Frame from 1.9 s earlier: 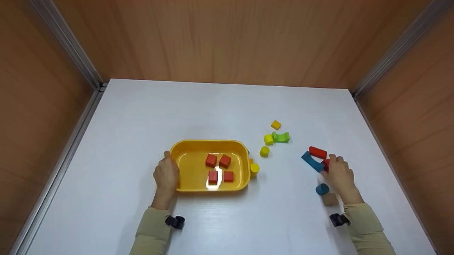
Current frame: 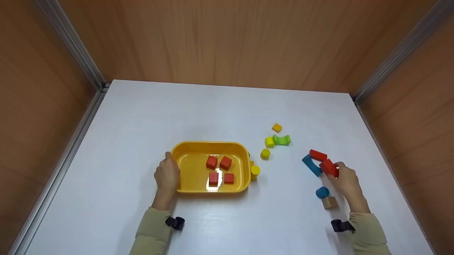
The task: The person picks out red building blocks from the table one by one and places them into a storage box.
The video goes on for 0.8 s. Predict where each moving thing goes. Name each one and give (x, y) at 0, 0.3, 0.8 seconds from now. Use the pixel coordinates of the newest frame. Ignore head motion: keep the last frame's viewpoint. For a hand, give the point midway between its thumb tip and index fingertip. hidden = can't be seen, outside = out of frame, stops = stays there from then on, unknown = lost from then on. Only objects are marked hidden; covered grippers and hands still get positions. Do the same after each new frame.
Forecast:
red rectangular block: (329, 168) (321, 167) (301, 165)
right hand: (328, 172) (320, 170) (302, 168)

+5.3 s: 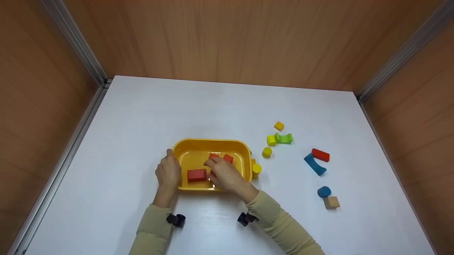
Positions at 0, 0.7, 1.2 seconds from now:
right hand: (203, 170) (236, 164) (264, 162)

